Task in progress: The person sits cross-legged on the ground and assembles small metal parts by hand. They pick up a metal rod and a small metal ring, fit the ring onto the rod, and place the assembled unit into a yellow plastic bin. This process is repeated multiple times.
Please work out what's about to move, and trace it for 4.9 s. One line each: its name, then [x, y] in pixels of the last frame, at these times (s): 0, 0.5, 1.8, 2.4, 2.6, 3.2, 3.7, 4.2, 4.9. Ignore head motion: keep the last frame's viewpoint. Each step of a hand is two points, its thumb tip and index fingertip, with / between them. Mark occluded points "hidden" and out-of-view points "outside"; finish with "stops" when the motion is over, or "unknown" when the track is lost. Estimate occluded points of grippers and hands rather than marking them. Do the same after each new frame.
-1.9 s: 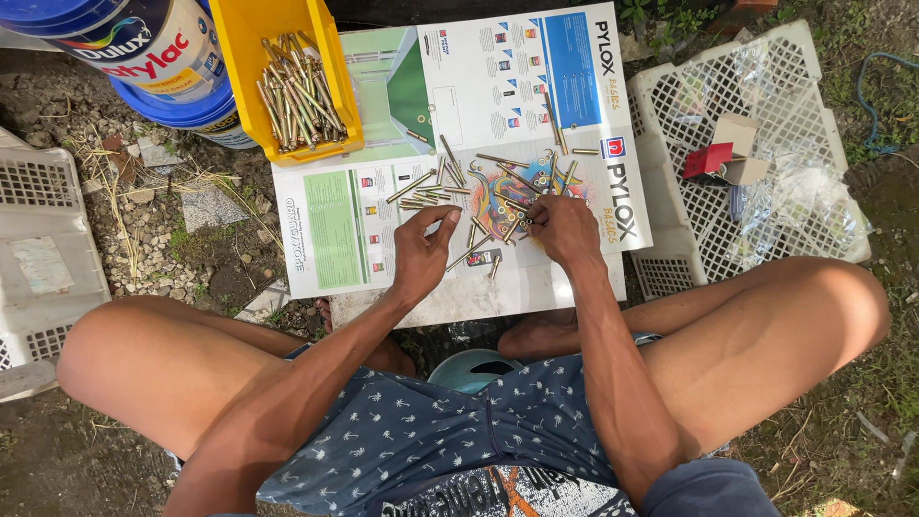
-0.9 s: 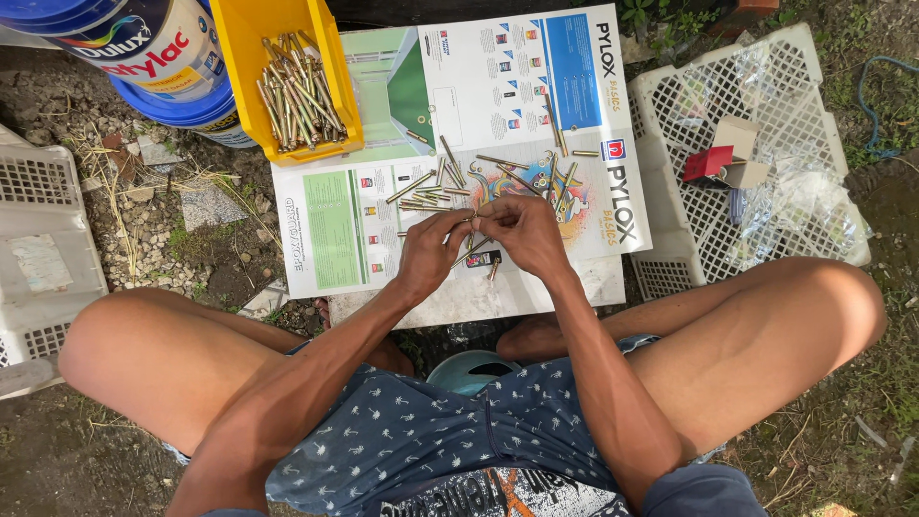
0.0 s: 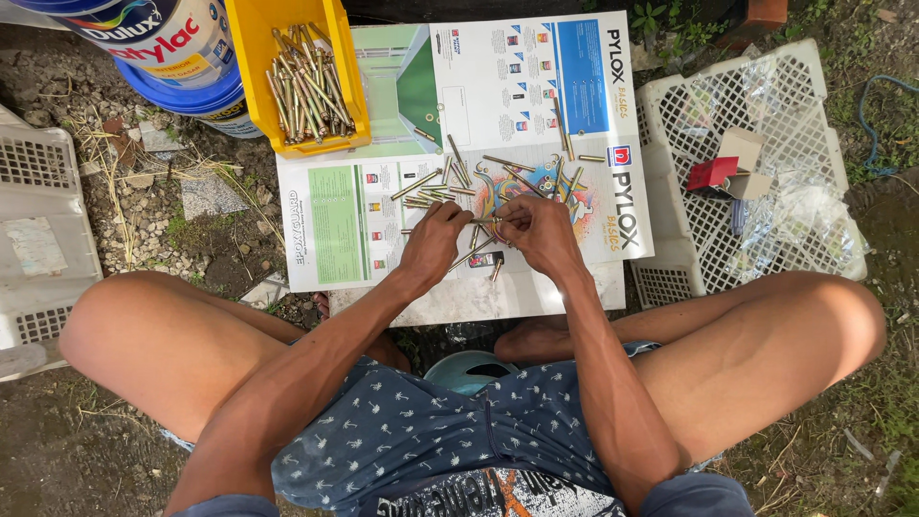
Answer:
long brass-coloured anchor bolt with sleeve: [485, 220] [492, 206] [493, 195] [486, 191] [487, 191] [498, 197] [479, 193] [474, 192] [473, 185]
left hand: [456, 227]/[470, 219] [442, 226]/[476, 210] [459, 185]/[465, 193] [454, 181]/[459, 185] [457, 182]/[457, 178] [468, 185]/[464, 176] [451, 175]/[449, 176] [447, 176]/[438, 166] [447, 169]/[437, 167]
right hand: [501, 226]/[501, 213] [511, 207]/[511, 196] [532, 181]/[525, 192] [508, 197]/[518, 181] [510, 194]/[520, 178] [540, 172]/[524, 214] [522, 183]/[509, 210] [511, 180]/[499, 222] [513, 180]/[498, 217]

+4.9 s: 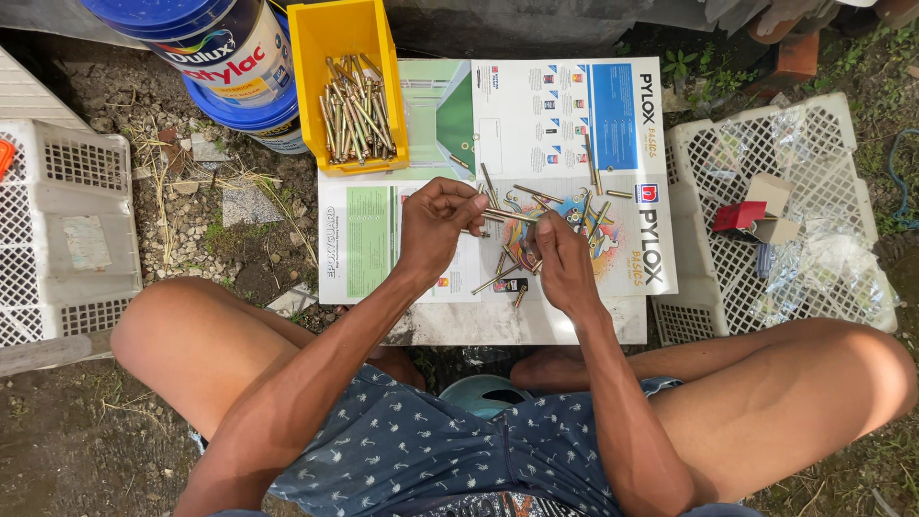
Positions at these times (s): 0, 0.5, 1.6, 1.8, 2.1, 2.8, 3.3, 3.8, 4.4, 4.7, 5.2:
long brass-coloured anchor bolt with sleeve: [510, 215] [519, 215] [519, 218] [519, 216] [519, 217] [515, 218] [446, 202] [369, 96] hidden hidden hidden
left hand: [486, 199]/[476, 196] [493, 204]/[481, 194] [493, 204]/[483, 199] [493, 204]/[482, 197] [491, 206]/[481, 197] [489, 209]/[478, 194] [463, 201]/[459, 207] [380, 110]/[374, 114] [395, 140]/[401, 144] [423, 155]/[424, 156] [447, 167]/[447, 167]
right hand: [550, 215]/[532, 247] [561, 212]/[542, 256] [560, 213]/[544, 249] [563, 213]/[545, 249] [562, 211]/[546, 250] [554, 212]/[539, 249] [501, 240]/[500, 251] [512, 252]/[511, 255] [602, 218]/[594, 222] [641, 219]/[631, 220] [585, 231]/[580, 224]

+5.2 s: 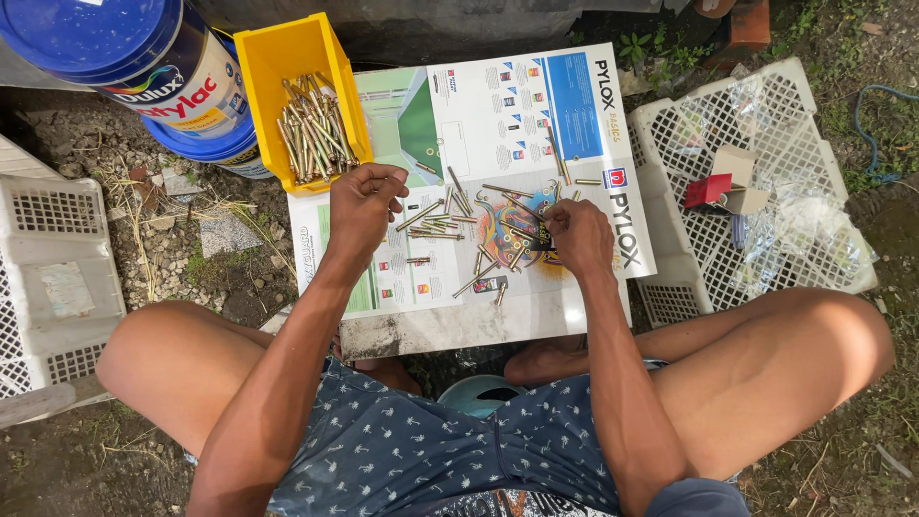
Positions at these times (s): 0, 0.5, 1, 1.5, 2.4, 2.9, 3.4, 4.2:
thin threaded metal rod: hidden [421, 219] [469, 224] [378, 219] [389, 215] [410, 218] [418, 231] [427, 235]
left hand: [404, 176]/[405, 175] [437, 206]/[439, 203] [457, 230]/[466, 227] [386, 217]/[397, 212] [379, 220]/[389, 215] [389, 223]/[400, 219] [422, 227]/[428, 223] [410, 228]/[415, 222]
right hand: [554, 222]/[549, 216] [532, 217]/[535, 214] [480, 222]/[477, 222] [477, 219]/[470, 216] [455, 220]/[454, 213] [455, 212]/[454, 206] [444, 227]/[440, 216] [464, 211]/[460, 198]

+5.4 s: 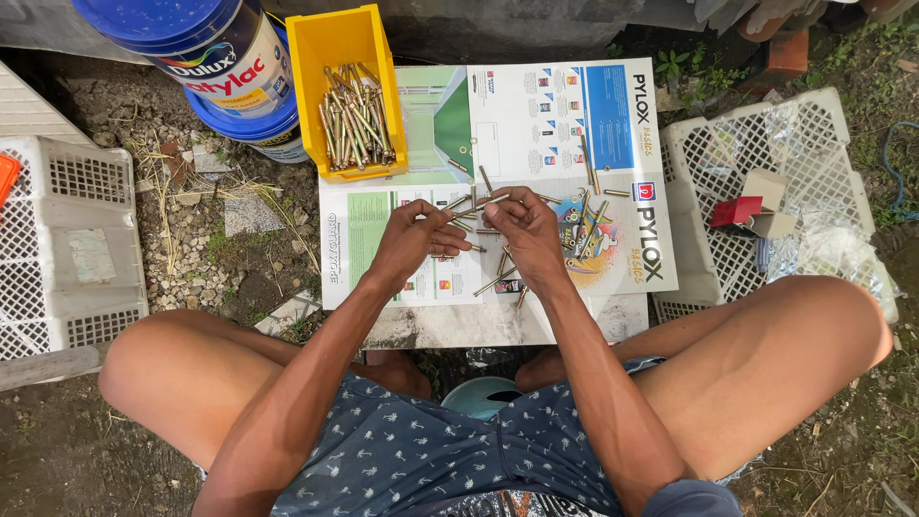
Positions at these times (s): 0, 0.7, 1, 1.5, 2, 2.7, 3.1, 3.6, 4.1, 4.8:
short metal sleeve tube: [492, 200] [477, 220] [476, 217] [478, 201] [467, 203] [470, 216] [474, 216] [472, 210] [466, 205] [476, 207]
small metal ring: hidden hidden hidden hidden hidden hidden hidden hidden [480, 221] [507, 226]
left hand: [451, 213]/[449, 222] [463, 218]/[465, 216] [468, 210]/[473, 213] [471, 191]/[475, 202] [473, 200]/[470, 197] [463, 214]/[467, 215] [464, 211]/[469, 225] [460, 207]/[462, 219] [455, 204]/[459, 210] [460, 207]/[466, 211]
right hand: [487, 207]/[492, 195] [472, 247]/[478, 212] [586, 226]/[581, 216] [567, 224]/[564, 218] [547, 216]/[547, 208] [486, 217]/[486, 205] [488, 220]/[486, 209] [488, 225]/[489, 219] [484, 225]/[480, 220] [511, 215]/[507, 216]

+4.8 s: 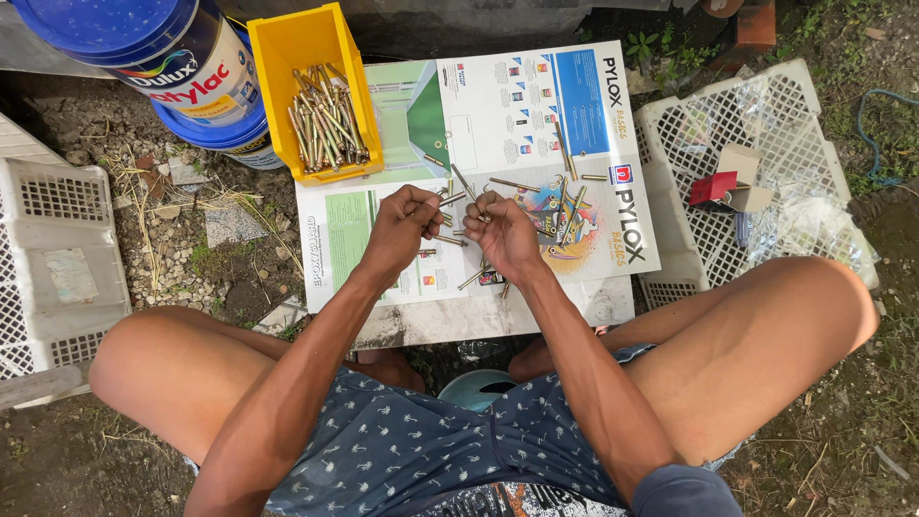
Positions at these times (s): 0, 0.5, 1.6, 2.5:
thin threaded metal rod: [447, 238] hidden [485, 215] [486, 211]
short metal sleeve tube: [451, 200] [464, 221] hidden hidden
left hand: [435, 201]/[441, 205] [459, 194]/[471, 208] [473, 214]/[474, 202] [531, 248]/[526, 230]
right hand: [488, 206]/[484, 207] [488, 213]/[479, 211] [607, 205]/[604, 210] [599, 202]/[598, 207]

